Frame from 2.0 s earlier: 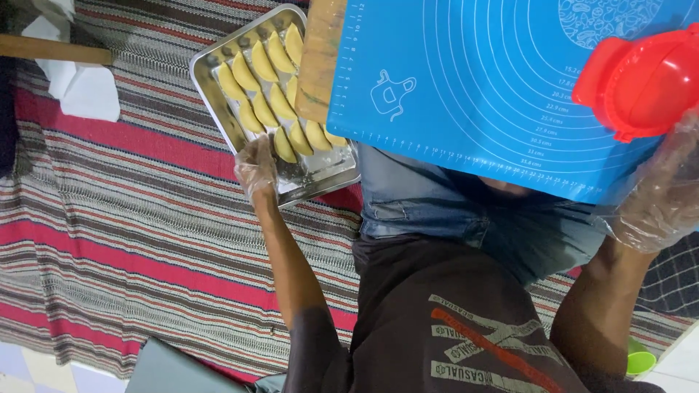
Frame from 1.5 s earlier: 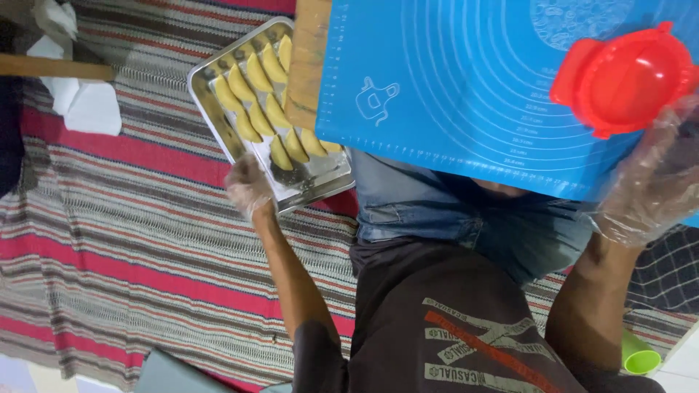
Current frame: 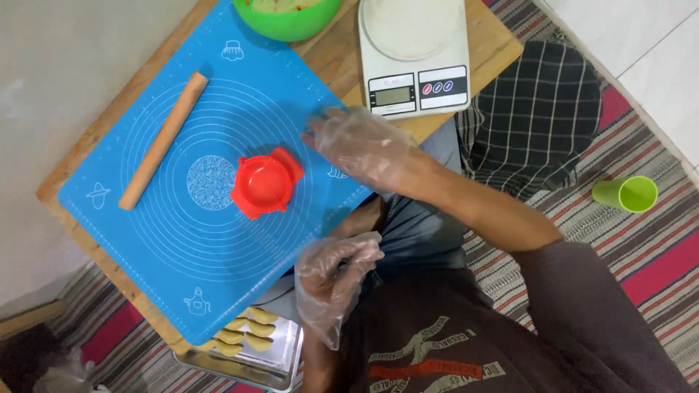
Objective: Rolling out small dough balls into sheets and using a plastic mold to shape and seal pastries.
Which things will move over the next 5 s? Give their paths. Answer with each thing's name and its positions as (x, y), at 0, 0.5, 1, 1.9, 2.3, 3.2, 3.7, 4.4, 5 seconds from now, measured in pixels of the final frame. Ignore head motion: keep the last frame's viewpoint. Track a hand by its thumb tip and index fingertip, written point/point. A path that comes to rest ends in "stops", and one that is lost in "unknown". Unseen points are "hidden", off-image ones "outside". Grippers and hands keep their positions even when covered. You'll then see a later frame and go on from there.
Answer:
black checkered cloth: (533, 118) (533, 118) (533, 118) (499, 32) (528, 21) (482, 5) stops
left hand: (374, 253)/(368, 246) (383, 237)/(381, 239) (423, 149)/(390, 115) (491, 73)/(473, 66) outside (414, 58)/(416, 54) (411, 71)/(415, 64) (418, 81)/(412, 72) (428, 92)/(421, 72)
right hand: (345, 143)/(317, 136) (428, 172)/(391, 136) (460, 123)/(464, 119) (410, 146)/(401, 136) (500, 63)/(489, 72) (413, 86)/(409, 84) (418, 82)/(408, 81) (429, 80)/(430, 76) (448, 85)/(446, 80)

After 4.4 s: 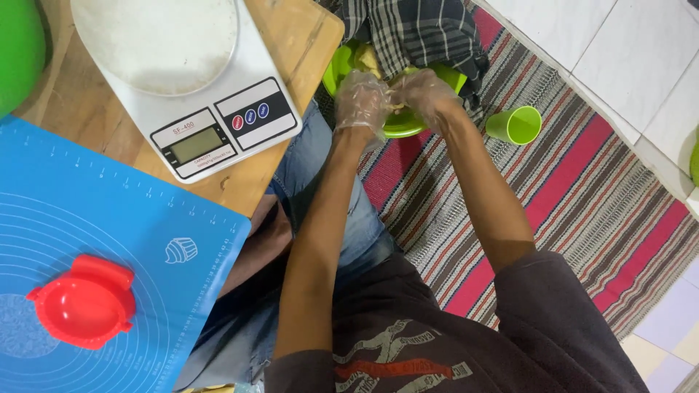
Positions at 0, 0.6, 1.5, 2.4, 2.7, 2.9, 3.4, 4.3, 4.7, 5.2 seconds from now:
black checkered cloth: (421, 35) (421, 35) (421, 35) (421, 35) (419, 33) (419, 63) (414, 75) (413, 68) (387, 69) (387, 69)
small piece of yellow dough: hidden (396, 105) (443, 124) (466, 124) (446, 137) (451, 153) (444, 171) (439, 172) (435, 172) (110, 289)
left hand: (384, 101)/(376, 93) (397, 109)/(384, 91) (385, 101)/(378, 95) (390, 63)/(384, 71) (419, 105)/(428, 108) (439, 169)/(440, 159) (366, 120)/(363, 116) (357, 77)/(345, 76) (380, 203)/(376, 197) (91, 373)/(96, 345)
right hand: (391, 104)/(391, 100) (412, 104)/(409, 100) (441, 121)/(437, 127) (465, 127)/(469, 104) (448, 137)/(443, 119) (444, 142)/(444, 127) (443, 159)/(439, 148) (431, 176)/(431, 178) (434, 192)/(422, 160) (113, 330)/(69, 277)

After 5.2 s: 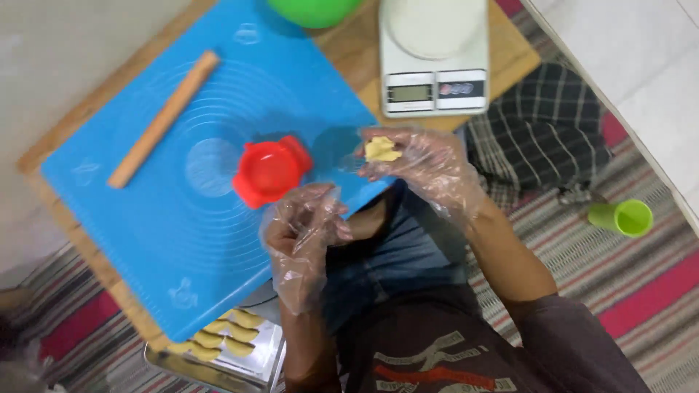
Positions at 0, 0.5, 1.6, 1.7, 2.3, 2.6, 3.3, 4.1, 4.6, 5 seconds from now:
small piece of yellow dough: (381, 150) (181, 137) (138, 140) (140, 142) (162, 144) (161, 146) (144, 145) (151, 157) (155, 138) (166, 152)
left hand: (334, 196)/(330, 188) (75, 161)/(69, 152) (134, 136)/(149, 140) (141, 139)/(154, 146) (164, 146)/(166, 137) (162, 145)/(164, 137) (124, 139)/(153, 148) (125, 153)/(143, 145) (164, 142)/(143, 121) (153, 140)/(166, 138)
right hand: (362, 178)/(366, 130) (160, 131)/(157, 108) (140, 100)/(147, 94) (150, 129)/(145, 111) (161, 136)/(156, 136) (172, 126)/(172, 124) (155, 161)/(154, 137) (174, 150)/(154, 132) (167, 136)/(156, 116) (155, 155)/(148, 138)

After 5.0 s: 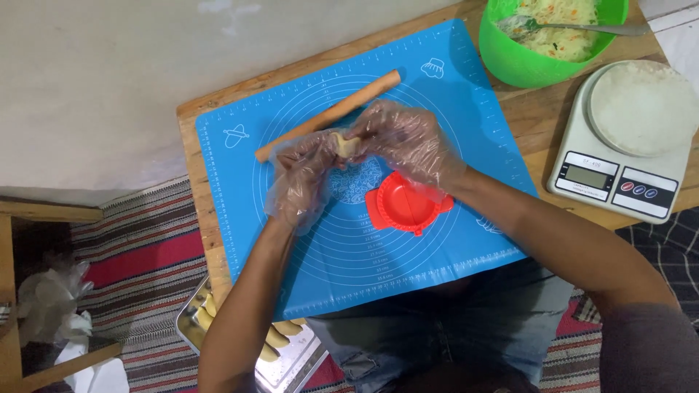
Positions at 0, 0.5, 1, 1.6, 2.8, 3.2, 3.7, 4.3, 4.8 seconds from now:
small piece of yellow dough: (346, 144) (345, 136) (342, 128) (345, 138) (351, 136) (345, 134) (344, 121) (347, 130) (362, 146)
left hand: (336, 128)/(343, 130) (349, 139)/(351, 135) (334, 128)/(333, 121) (341, 132)/(345, 139) (348, 130)/(355, 142) (330, 126)/(337, 147) (343, 128)/(344, 133) (342, 129)/(351, 140) (349, 141)/(359, 158)
right hand: (344, 144)/(346, 127) (355, 128)/(354, 129) (350, 133)/(347, 122) (343, 134)/(343, 123) (356, 131)/(350, 131) (349, 137)/(345, 128) (344, 132)/(345, 124) (355, 126)/(350, 126) (357, 128)/(356, 134)

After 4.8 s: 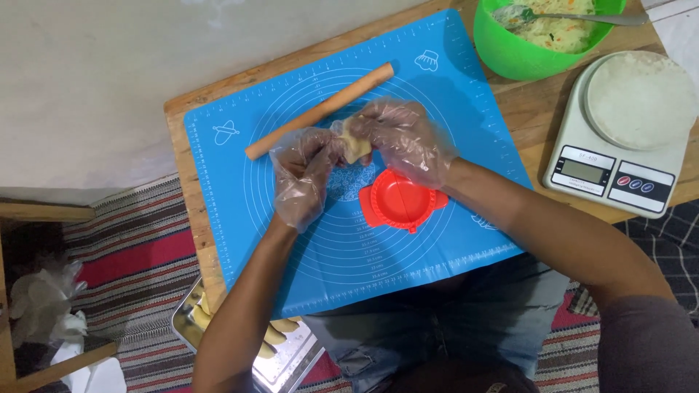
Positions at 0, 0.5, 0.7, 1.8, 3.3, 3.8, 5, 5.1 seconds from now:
small piece of yellow dough: (355, 143) (345, 127) (347, 136) (341, 130) (353, 137) (343, 142) stops
left hand: (341, 138)/(352, 155) (348, 137)/(349, 152) (348, 140)/(348, 152) (351, 132)/(347, 136) (329, 129)/(335, 146) (336, 139)/(340, 153) (337, 137)/(342, 141) (338, 135)/(339, 139)
right hand: (350, 124)/(349, 131) (344, 128)/(347, 132) (350, 123)/(349, 133) (346, 113)/(346, 123) (332, 149)/(332, 144) (335, 158)/(338, 150) (337, 159)/(358, 160) (337, 157)/(355, 159)

